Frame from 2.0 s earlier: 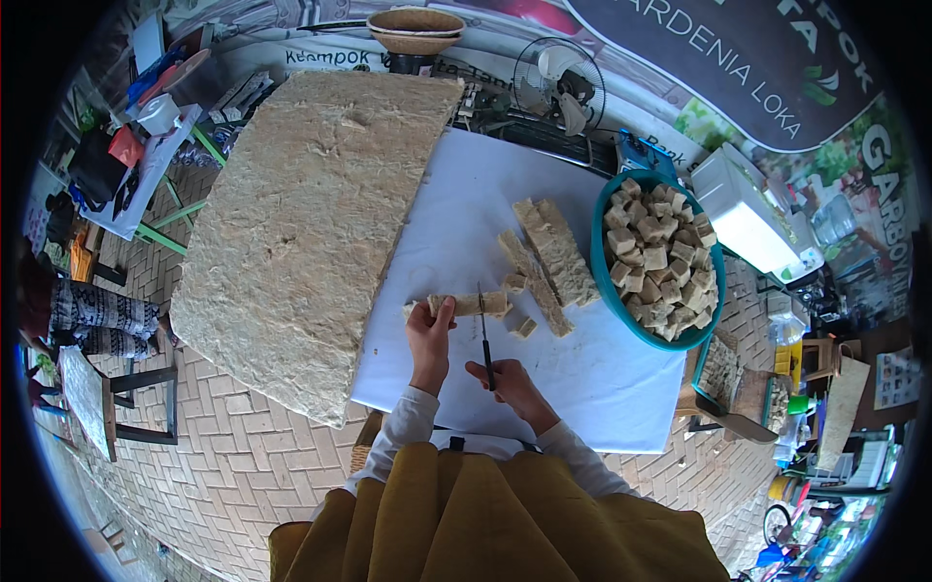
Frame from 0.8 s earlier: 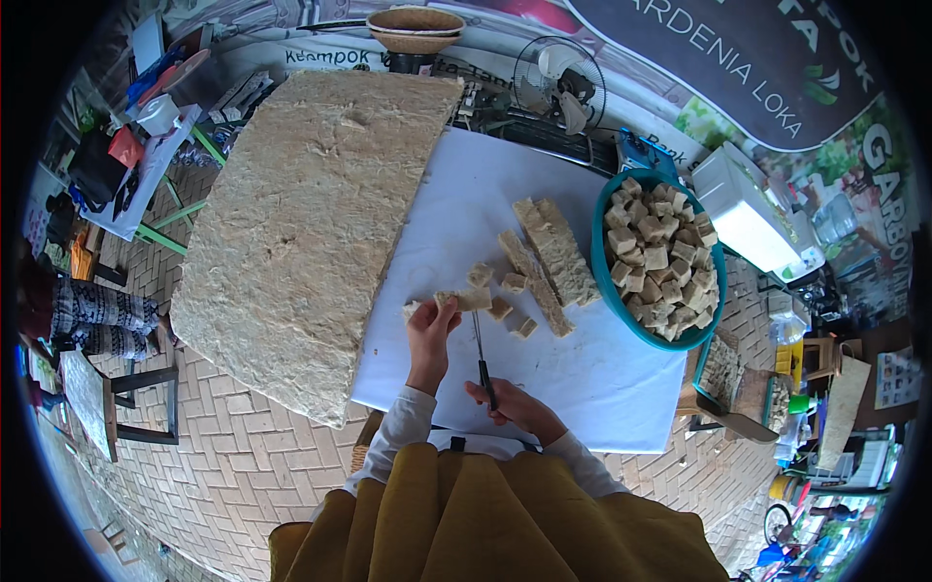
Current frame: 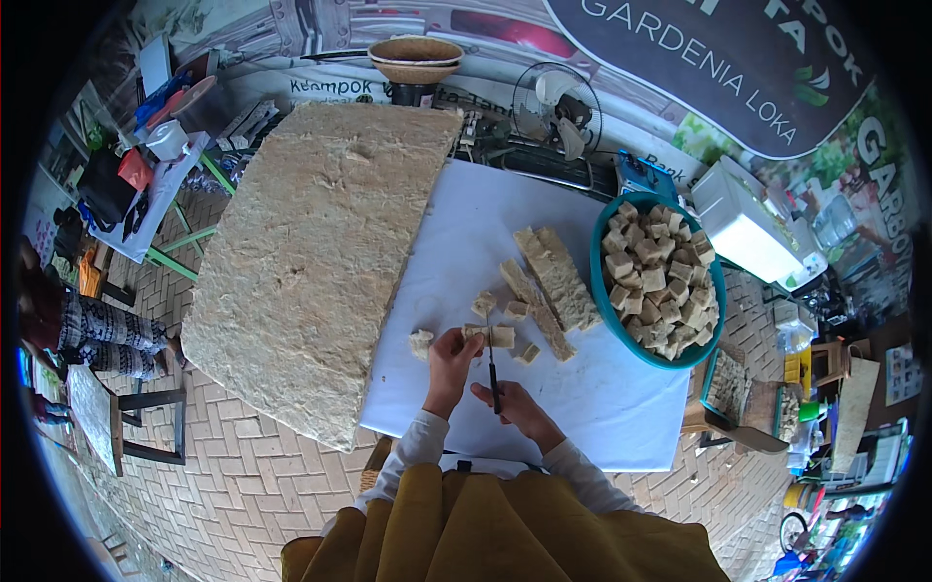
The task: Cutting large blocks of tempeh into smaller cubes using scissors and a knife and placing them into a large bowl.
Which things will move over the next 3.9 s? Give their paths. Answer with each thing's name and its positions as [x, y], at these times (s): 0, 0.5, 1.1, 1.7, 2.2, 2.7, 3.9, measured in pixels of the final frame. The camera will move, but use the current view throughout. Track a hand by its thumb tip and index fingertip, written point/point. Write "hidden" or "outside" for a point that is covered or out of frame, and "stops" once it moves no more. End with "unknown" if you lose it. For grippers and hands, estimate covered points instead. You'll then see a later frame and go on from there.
black and pink scissors: [492, 370] [491, 373] [530, 376] [497, 327] [546, 295] [655, 209] [653, 338]
short tempeh strip: [484, 336] [473, 340] [472, 314] hidden hidden hidden hidden
handful of tempeh cubes: [510, 323] [510, 323] [510, 323] [515, 328] [565, 286] [648, 232] hidden
left hand: [479, 336]/[478, 337] [475, 338]/[477, 341] [480, 326]/[470, 318] [504, 335]/[502, 311] [554, 295]/[556, 267] [650, 216]/[649, 202] [504, 281]/[482, 264]
right hand: [473, 387]/[492, 406] [473, 393]/[498, 414] [498, 398]/[524, 406] [500, 348]/[526, 333] [562, 314]/[587, 296] [656, 233]/[678, 220] [632, 341]/[641, 329]

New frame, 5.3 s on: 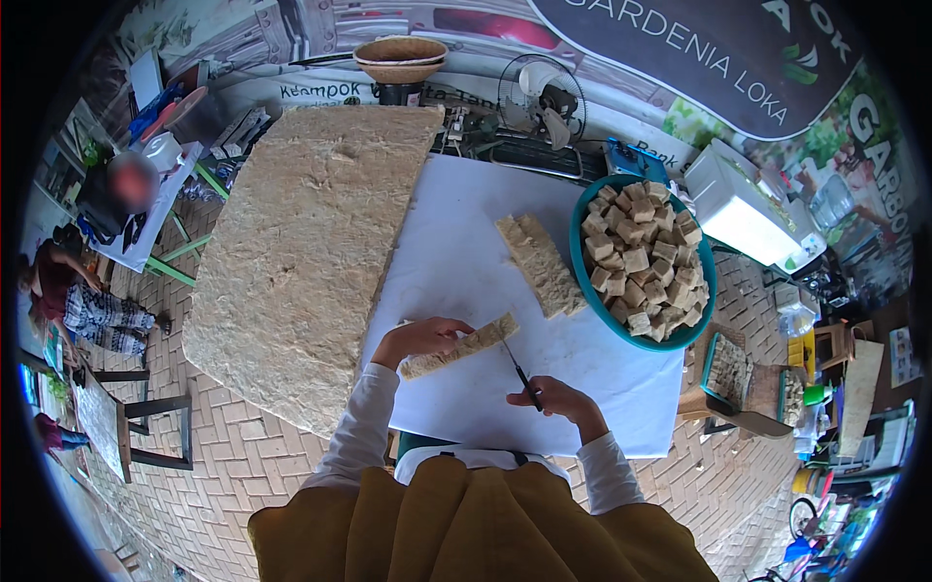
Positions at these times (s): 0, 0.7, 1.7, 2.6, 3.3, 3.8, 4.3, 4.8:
left hand: [456, 349]/[471, 334] [492, 344]/[490, 337] [499, 348]/[492, 336] [477, 357]/[477, 337] [493, 344]/[485, 344] [496, 344]/[489, 340] [487, 346]/[483, 339] [471, 354]/[473, 326]
right hand: [507, 401]/[527, 403] [506, 401]/[537, 408] [511, 394]/[540, 410] [504, 409]/[533, 423] [504, 405]/[524, 419] [499, 406]/[521, 417] [482, 395]/[510, 411] [488, 386]/[513, 409]

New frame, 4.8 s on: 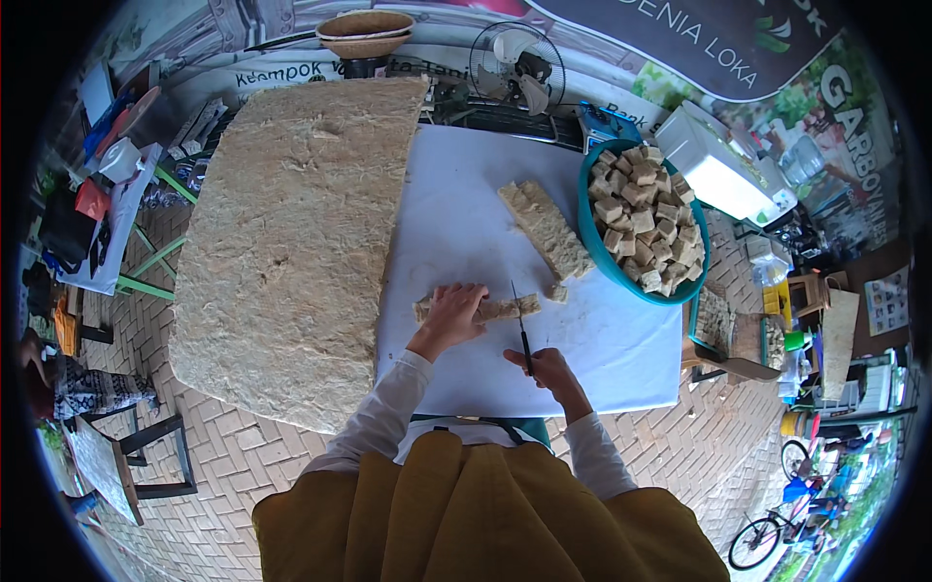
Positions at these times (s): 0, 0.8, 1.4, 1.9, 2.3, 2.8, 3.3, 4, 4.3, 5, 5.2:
black and pink scissors: [523, 335] [520, 334] [515, 328] [518, 324] [520, 327] [511, 329] [508, 328] [504, 342] [498, 329] stops
long tempeh strip: [481, 310] [478, 298] [475, 297] [475, 291] [480, 293] [473, 293] [469, 293] [462, 267] [477, 282] [476, 290] [475, 291]
left hand: [485, 326]/[484, 298] [485, 308]/[489, 287] [483, 308]/[491, 289] [475, 309]/[455, 286] [463, 302]/[448, 290] [455, 295]/[442, 287] [452, 295]/[437, 289] [445, 275]/[431, 269] [457, 287]/[449, 279] [460, 297]/[453, 288] [462, 295]/[455, 287]
right hand: [506, 356]/[532, 376] [502, 355]/[522, 368] [498, 349]/[517, 367] [498, 347]/[520, 364] [502, 346]/[523, 366] [495, 349]/[520, 372] [492, 348]/[517, 370] [490, 358]/[505, 378] [484, 343]/[498, 364] [485, 340]/[503, 364] [484, 341]/[506, 365]

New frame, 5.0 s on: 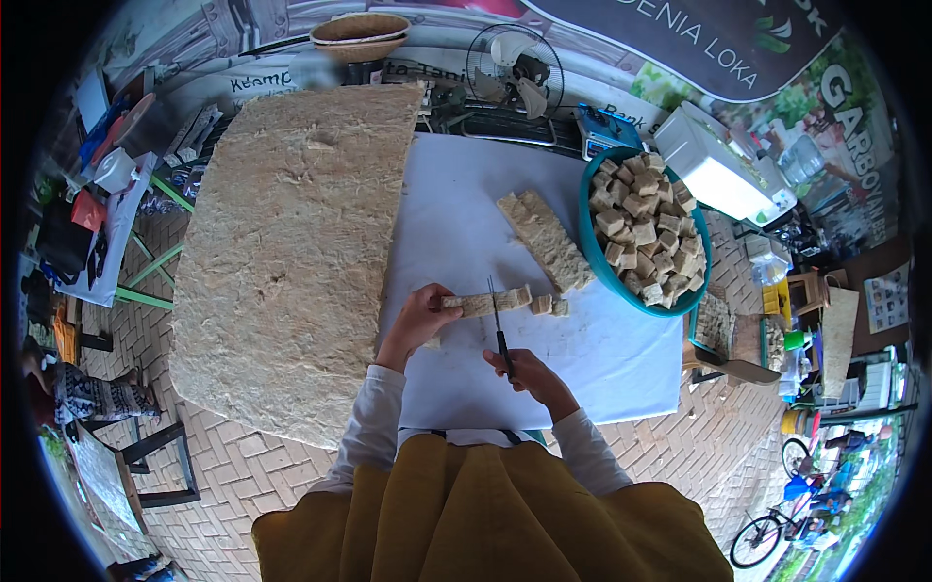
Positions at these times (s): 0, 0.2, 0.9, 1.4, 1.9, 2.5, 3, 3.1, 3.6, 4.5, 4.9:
left hand: [461, 310]/[454, 301] [463, 309]/[455, 299] [459, 307]/[443, 305] [459, 307]/[443, 301] [460, 293]/[450, 290] [474, 308]/[469, 299] [474, 312]/[468, 301] [476, 314]/[471, 304] [470, 302]/[460, 298] [473, 308]/[468, 302] [479, 315]/[475, 310]
right hand: [487, 354]/[505, 377] [485, 355]/[508, 377] [481, 359]/[507, 379] [480, 357]/[505, 379] [480, 371]/[490, 388] [480, 361]/[498, 380] [477, 361]/[498, 382] [477, 357]/[497, 378] [476, 353]/[499, 375] [469, 369]/[496, 388] [469, 365]/[493, 387]

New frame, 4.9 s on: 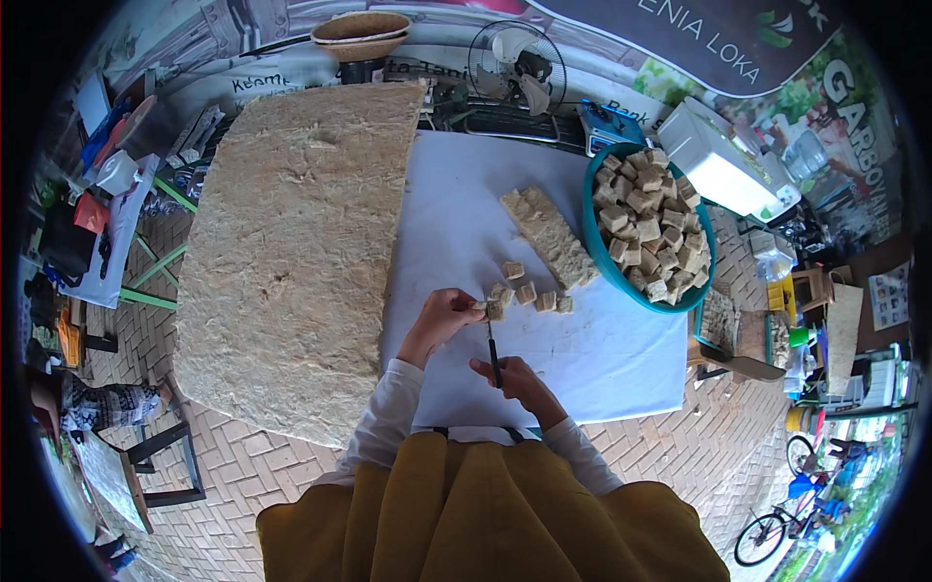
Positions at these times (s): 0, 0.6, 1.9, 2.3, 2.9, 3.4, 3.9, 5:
black and pink scissors: [492, 345] [491, 346] [492, 365] stops
handful of tempeh cubes: [555, 303] [555, 303] [561, 308] [709, 234] hidden hidden hidden hidden
handful of tempeh cubes: [511, 290] [511, 290] [510, 286] [505, 291] [569, 220] [614, 184] [605, 178] hidden
left hand: [481, 312]/[478, 308] [471, 303]/[463, 300] [509, 316]/[526, 298] [498, 311]/[512, 296] [566, 232]/[582, 214] [616, 196]/[612, 165] [597, 185]/[601, 164] [451, 283]/[442, 255]
right hand: [473, 362]/[496, 385] [480, 372]/[507, 386] [551, 321]/[561, 306] [694, 234]/[708, 223] [692, 225]/[702, 216] [494, 289]/[491, 264] [495, 360]/[490, 351] [693, 223]/[700, 208]

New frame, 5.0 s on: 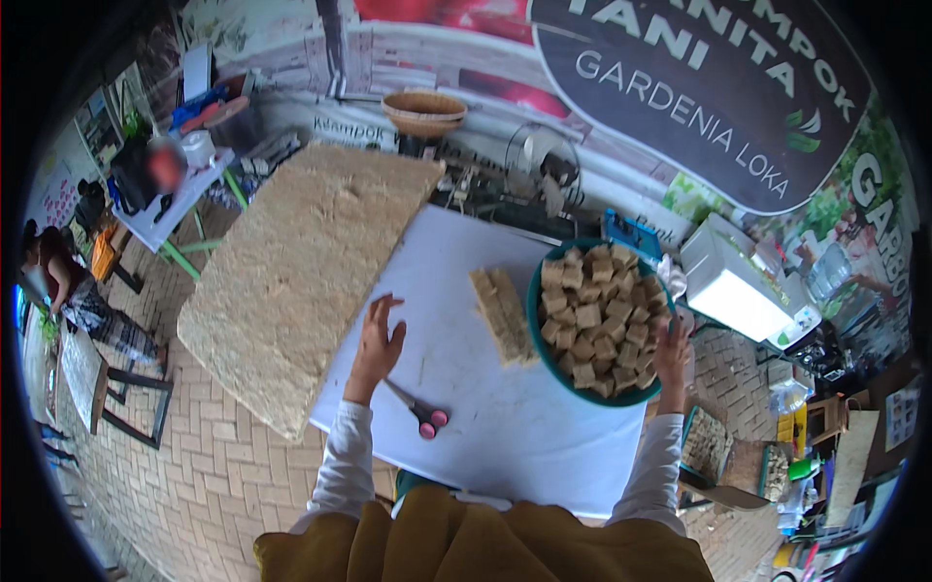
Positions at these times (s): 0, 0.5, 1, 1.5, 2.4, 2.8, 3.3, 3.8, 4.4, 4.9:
black and pink scissors: [417, 409] [419, 411] [435, 422] [518, 452] [481, 410] [482, 413] [480, 406] [483, 407] [483, 413] [473, 419]
long tempeh strip: [494, 319] [494, 319] [494, 319] [491, 326] [453, 375] [454, 378] [452, 382] [453, 379] [440, 377] [450, 374]
left hand: [399, 328]/[396, 302] [380, 330]/[381, 321] [467, 336]/[482, 327] [493, 350]/[512, 340] [475, 389]/[480, 367] [473, 375]/[469, 371] [471, 381]/[467, 376] [441, 385]/[451, 366] [435, 384]/[445, 366] [444, 384]/[452, 364]
right hand: [660, 325]/[673, 311] [444, 428]/[448, 416] [455, 443]/[462, 432] [521, 475]/[536, 474] [478, 430]/[474, 446] [469, 434]/[476, 452] [471, 425]/[481, 452] [473, 425]/[484, 452] [474, 431]/[485, 458] [470, 438]/[471, 459]

